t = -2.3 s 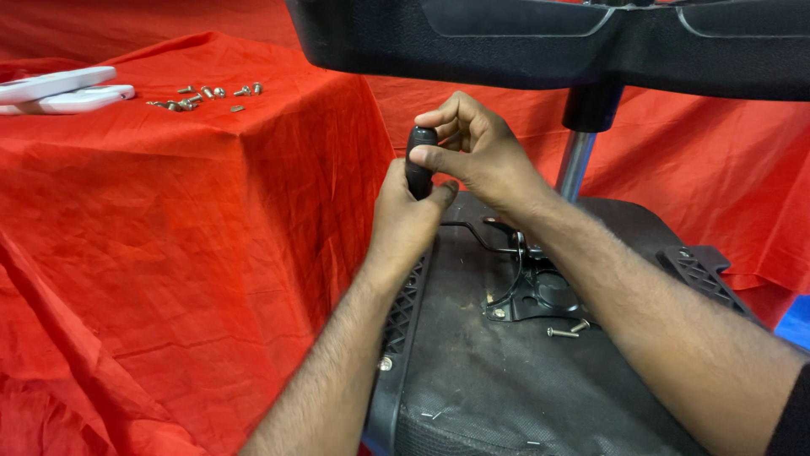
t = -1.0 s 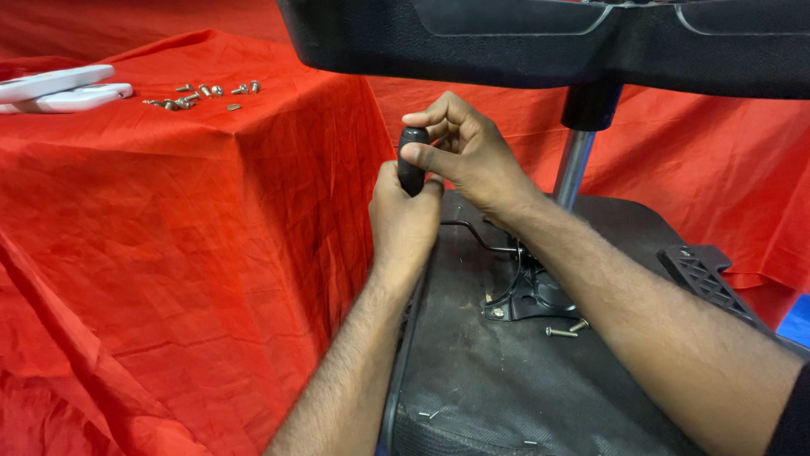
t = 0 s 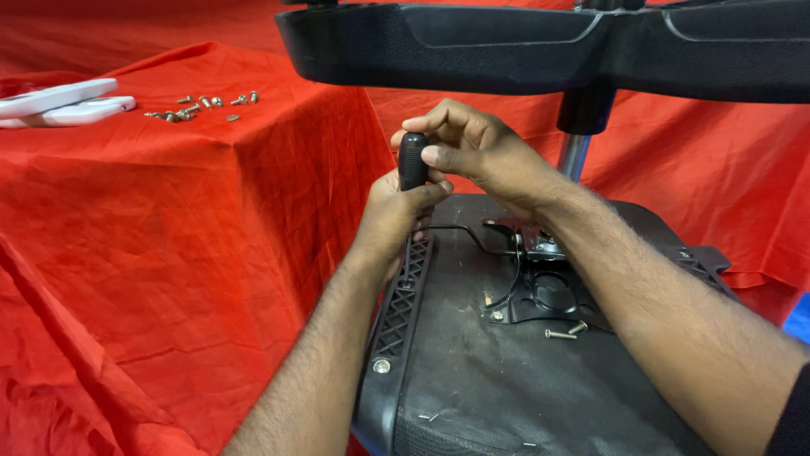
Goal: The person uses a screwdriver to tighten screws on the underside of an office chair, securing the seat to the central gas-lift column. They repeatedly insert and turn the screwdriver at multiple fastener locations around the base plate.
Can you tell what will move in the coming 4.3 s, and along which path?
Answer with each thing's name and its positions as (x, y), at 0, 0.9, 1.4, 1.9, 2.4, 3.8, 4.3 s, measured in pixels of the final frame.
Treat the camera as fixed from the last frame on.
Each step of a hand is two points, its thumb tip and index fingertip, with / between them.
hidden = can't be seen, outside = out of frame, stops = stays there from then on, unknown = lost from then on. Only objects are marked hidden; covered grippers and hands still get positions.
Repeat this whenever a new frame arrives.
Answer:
left hand: (458, 195)/(448, 191) (446, 190)/(421, 175) (439, 186)/(428, 184) (452, 188)/(446, 193) (452, 188)/(448, 192) (435, 186)/(407, 177) (452, 181)/(443, 185)
right hand: (425, 154)/(414, 131) (412, 148)/(438, 132) (416, 156)/(428, 132) (421, 153)/(421, 127) stops

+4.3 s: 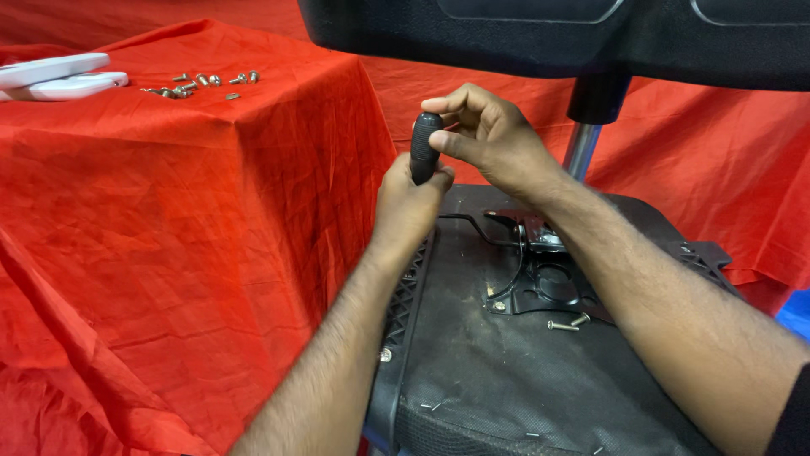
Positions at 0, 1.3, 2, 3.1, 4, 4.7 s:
left hand: (461, 169)/(451, 172) (449, 160)/(430, 156) (452, 167)/(449, 160) (436, 173)/(432, 168) (464, 181)/(455, 183) (446, 175)/(425, 173)
right hand: (432, 139)/(427, 110) (427, 139)/(445, 116) (422, 141)/(440, 117) (418, 144)/(435, 117) (435, 143)/(430, 114) (424, 146)/(421, 116)

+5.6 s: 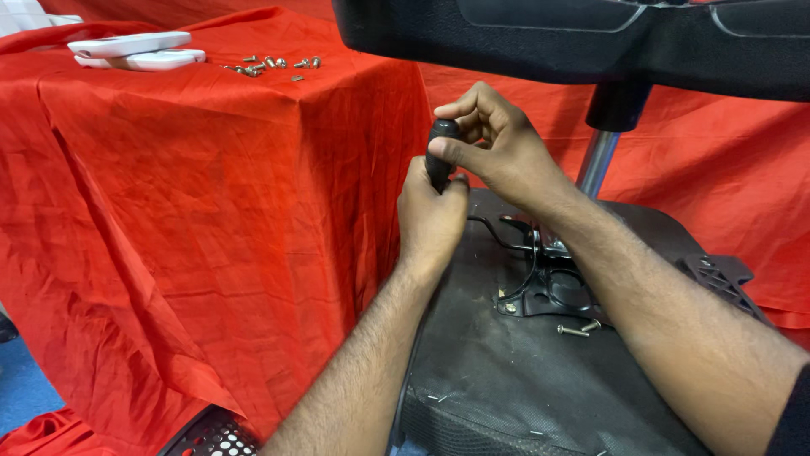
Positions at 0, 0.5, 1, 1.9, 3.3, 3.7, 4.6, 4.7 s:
left hand: (457, 176)/(445, 174) (463, 177)/(452, 175) (465, 195)/(461, 196) (463, 170)/(464, 175) (474, 164)/(468, 165) (469, 159)/(453, 158) (473, 170)/(466, 173) (473, 178)/(470, 178)
right hand: (440, 148)/(446, 122) (445, 142)/(446, 115) (453, 137)/(464, 111) (458, 137)/(447, 105) (464, 138)/(454, 100) (447, 149)/(457, 113) (453, 146)/(443, 113) (447, 146)/(442, 112)

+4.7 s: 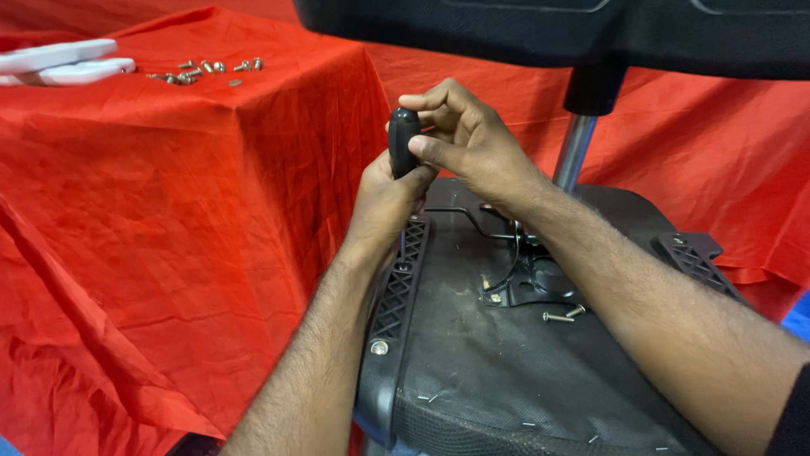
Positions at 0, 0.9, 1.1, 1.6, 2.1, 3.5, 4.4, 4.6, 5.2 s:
black-handled screwdriver: (402, 167) (424, 168) (415, 165) (412, 172) (413, 170) (427, 171) (416, 169) (420, 167) (414, 165)
left hand: (443, 172)/(440, 173) (443, 165)/(430, 155) (451, 165)/(442, 173) (435, 171)/(417, 165) (438, 165)/(426, 152) (441, 158)/(429, 161) (460, 179)/(460, 181) (439, 166)/(410, 156) (430, 163)/(406, 158)
right hand: (413, 141)/(405, 107) (416, 138)/(439, 109) (428, 132)/(426, 112) (411, 140)/(423, 115) (414, 147)/(430, 113) (426, 143)/(434, 106) (426, 143)/(427, 111) (415, 140)/(434, 107) (396, 133)/(407, 105)

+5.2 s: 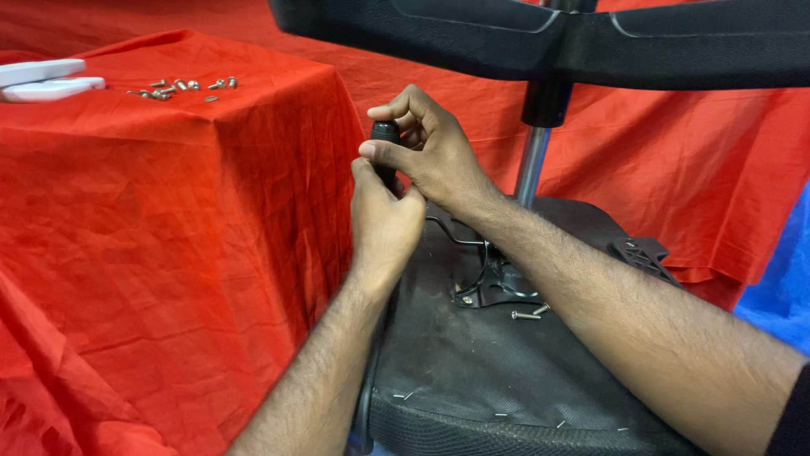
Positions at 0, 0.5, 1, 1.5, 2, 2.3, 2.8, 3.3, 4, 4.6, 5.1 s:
black-handled screwdriver: (386, 177) (384, 189) (382, 187) (434, 185) (668, 204) (804, 232) outside (750, 206) (721, 204) (718, 197) (665, 151)
left hand: (402, 175)/(379, 171) (408, 181)/(390, 172) (414, 179)/(407, 175) (439, 216)/(430, 230) (638, 264)/(632, 269) (795, 296)/(789, 295) (796, 285)/(800, 286) (730, 242)/(725, 253) (722, 235)/(704, 210) (730, 222)/(712, 197) (665, 168)/(660, 156)
right hand: (366, 147)/(377, 121) (374, 157)/(377, 124) (379, 158)/(377, 126) (445, 147)/(454, 111) (734, 151)/(736, 111) outside outside (794, 159)/outside (744, 161)/(764, 127) (721, 158)/(750, 125) (677, 123)/(691, 92)

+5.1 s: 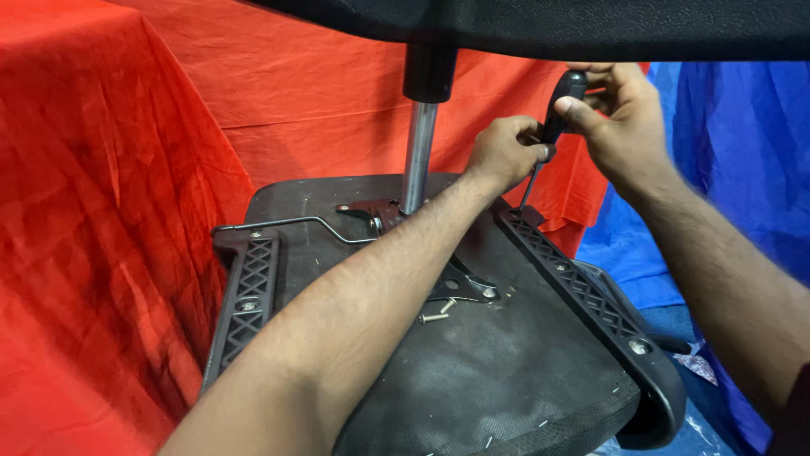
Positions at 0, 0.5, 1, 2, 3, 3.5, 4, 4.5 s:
black-handled screwdriver: (551, 134) (545, 140) (546, 142) (540, 137) (356, 175) (282, 160) (270, 152) (249, 153)
left hand: (551, 152)/(546, 138) (545, 155)/(543, 142) (544, 153)/(545, 143) (546, 151)/(541, 145) (370, 195)/(363, 175) (292, 174)/(294, 155) (282, 162)/(282, 150) (259, 156)/(273, 150)
right hand: (561, 104)/(572, 70) (556, 113)/(567, 82) (559, 112)/(569, 81) (557, 111)/(564, 83) (382, 140)/(410, 93) (290, 137)/(301, 89) (268, 122)/(272, 77) (248, 120)/(234, 77)

